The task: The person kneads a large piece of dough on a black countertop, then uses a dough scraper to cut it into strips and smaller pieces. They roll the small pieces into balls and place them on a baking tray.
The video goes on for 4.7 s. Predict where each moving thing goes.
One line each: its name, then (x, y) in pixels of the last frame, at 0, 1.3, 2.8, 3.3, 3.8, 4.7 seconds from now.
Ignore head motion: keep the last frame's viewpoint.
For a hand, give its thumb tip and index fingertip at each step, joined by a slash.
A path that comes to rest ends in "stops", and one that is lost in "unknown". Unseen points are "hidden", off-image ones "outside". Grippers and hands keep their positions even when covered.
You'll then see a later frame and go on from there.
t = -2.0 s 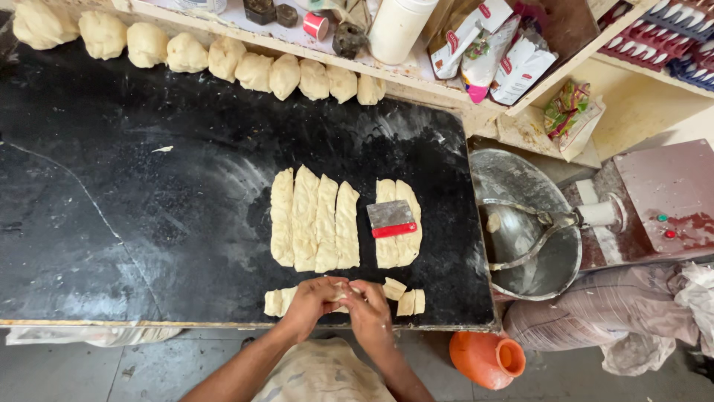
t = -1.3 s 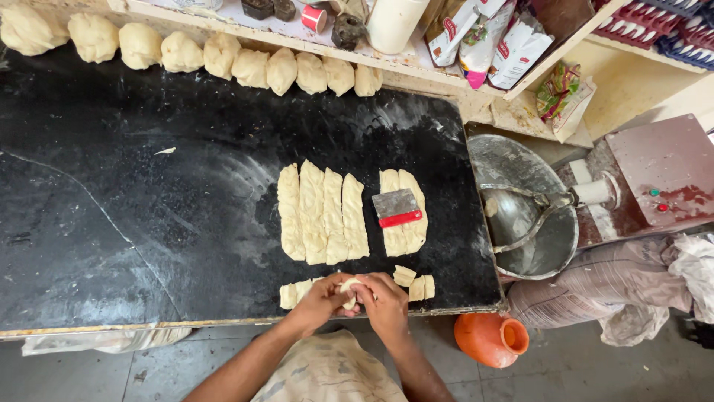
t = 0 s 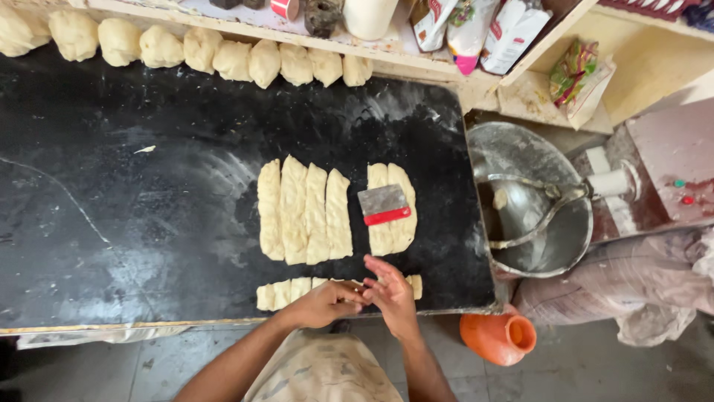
left hand: (356, 311)/(366, 306) (332, 245)/(337, 239) outside outside outside outside
right hand: (362, 294)/(371, 263) (396, 287)/(404, 280) outside outside unknown

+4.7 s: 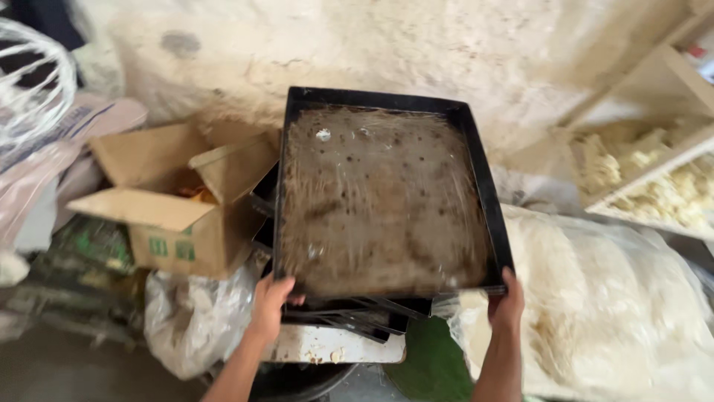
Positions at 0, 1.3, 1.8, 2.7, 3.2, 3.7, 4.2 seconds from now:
black square baking tray: (385, 195) outside outside outside outside outside outside
left hand: (289, 282)/(297, 282) (285, 338)/(299, 345) (336, 348)/(331, 364) outside outside outside outside
right hand: (508, 273)/(503, 265) outside outside outside outside outside outside

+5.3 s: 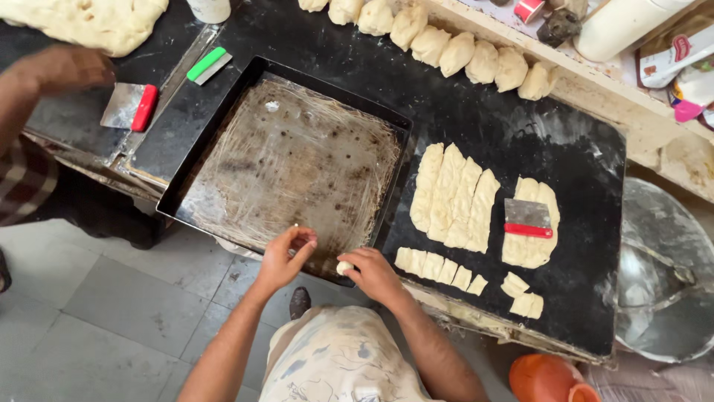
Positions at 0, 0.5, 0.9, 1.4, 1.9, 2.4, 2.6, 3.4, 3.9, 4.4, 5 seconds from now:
small dough piece: (403, 259) (405, 257) (407, 255) (418, 262) (429, 263) (425, 271) (437, 260) (439, 265) (421, 285) (365, 254) (351, 260)
left hand: (312, 244)/(310, 236) (328, 248)/(329, 237) (371, 257)/(373, 246) (402, 263)/(410, 251) (399, 262)/(408, 256) (423, 273)/(434, 268) (425, 271)/(441, 259) (442, 274)/(443, 259) (417, 289)/(429, 279) (348, 254)/(337, 224) (348, 259)/(351, 252)
right hand: (345, 273)/(340, 260) (382, 255)/(380, 240) (399, 258)/(405, 251) (412, 263)/(413, 254) (414, 266)/(427, 253) (435, 270)/(436, 260) (433, 276)/(439, 265) (513, 321)/(497, 309) (425, 285)/(426, 275) (364, 260)/(363, 248) (399, 259)/(398, 235)

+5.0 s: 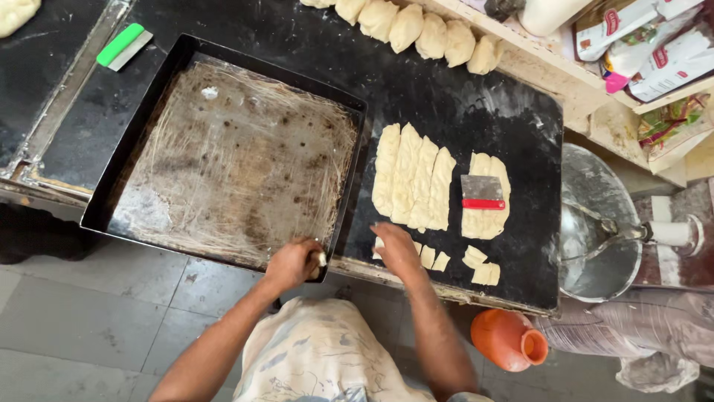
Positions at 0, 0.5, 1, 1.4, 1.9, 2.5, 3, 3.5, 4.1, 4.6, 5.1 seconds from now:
small dough piece: (379, 248) (371, 265) (391, 270) (406, 268) (402, 269) (369, 251) (329, 235) (324, 238) (314, 242) stops
small dough piece: (401, 252) (401, 252) (401, 252) (401, 252) (401, 252) hidden hidden hidden (392, 264) (372, 250) (394, 262)
left hand: (317, 256)/(320, 249) (371, 251)/(375, 236) (390, 267)/(394, 255) (392, 259)/(405, 259) (398, 277)/(404, 261) (368, 252)/(380, 243) (317, 235)/(310, 206) (325, 243)/(322, 223) (387, 257)/(389, 243) (372, 251)/(379, 241) (391, 270)/(393, 265)
right hand: (369, 250)/(367, 226) (372, 264)/(369, 254) (395, 276)/(394, 260) (401, 279)/(409, 262) (415, 274)/(411, 263) (378, 259)/(373, 256) (328, 242)/(324, 228) (367, 232)/(362, 220) (388, 266)/(389, 256) (384, 268)/(385, 246) (400, 267)/(401, 253)

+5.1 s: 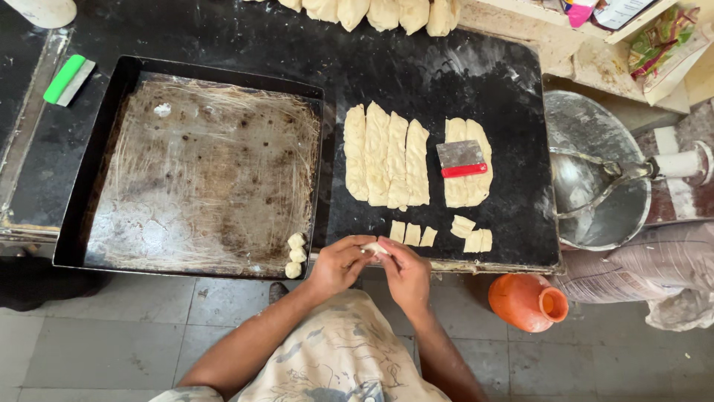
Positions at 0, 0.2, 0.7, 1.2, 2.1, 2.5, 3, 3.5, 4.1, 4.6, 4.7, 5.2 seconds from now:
small dough piece: (374, 249) (367, 251) (364, 242) (385, 250) (355, 266) (299, 234) (305, 228) (297, 228) stops
small dough piece: (397, 231) (397, 231) (397, 231) (397, 231) (397, 231) (397, 231) (397, 231) (391, 240) (343, 243) (359, 249) (352, 247) (344, 246)
left hand: (371, 258)/(373, 253) (370, 257)/(374, 229) (368, 243)/(376, 235) (395, 252)/(397, 246) (358, 273)/(368, 257) (293, 243)/(273, 218) (306, 244)/(302, 226) (356, 243)/(351, 219) (345, 241)/(351, 233) (353, 249)/(356, 242) (350, 250)/(350, 229) (348, 246)/(354, 233)
right hand: (381, 253)/(379, 239) (382, 254)/(379, 243) (372, 259)/(372, 249) (400, 261)/(401, 257) (360, 266)/(360, 246) (302, 232)/(296, 222) (394, 208)/(393, 198) (384, 248)/(387, 234) (358, 255)/(355, 239) (367, 247)/(363, 237) (367, 251)/(362, 242) (357, 263)/(351, 259)

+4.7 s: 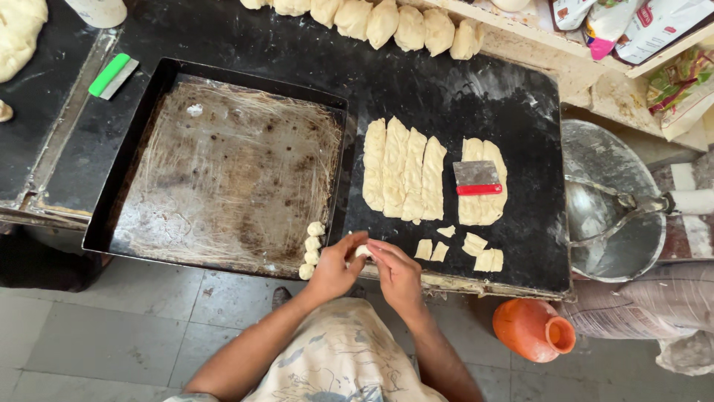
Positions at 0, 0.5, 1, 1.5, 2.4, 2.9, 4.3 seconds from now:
small dough piece: (363, 251) (355, 250) (334, 230) (315, 211) stops
small dough piece: (424, 249) (424, 249) (424, 249) (424, 249) (382, 271) (362, 255) (372, 273)
left hand: (360, 255)/(362, 235) (358, 251)/(366, 239) (331, 253)/(323, 217) (321, 246)/(313, 227) (387, 266)/(391, 258) (354, 246)/(367, 245) (376, 278)/(387, 270)
right hand: (377, 257)/(372, 248) (366, 268)/(360, 263) (330, 259)/(325, 243) (374, 203)/(371, 198) (387, 275)/(379, 267) (365, 264)/(366, 248) (385, 267)/(381, 257)

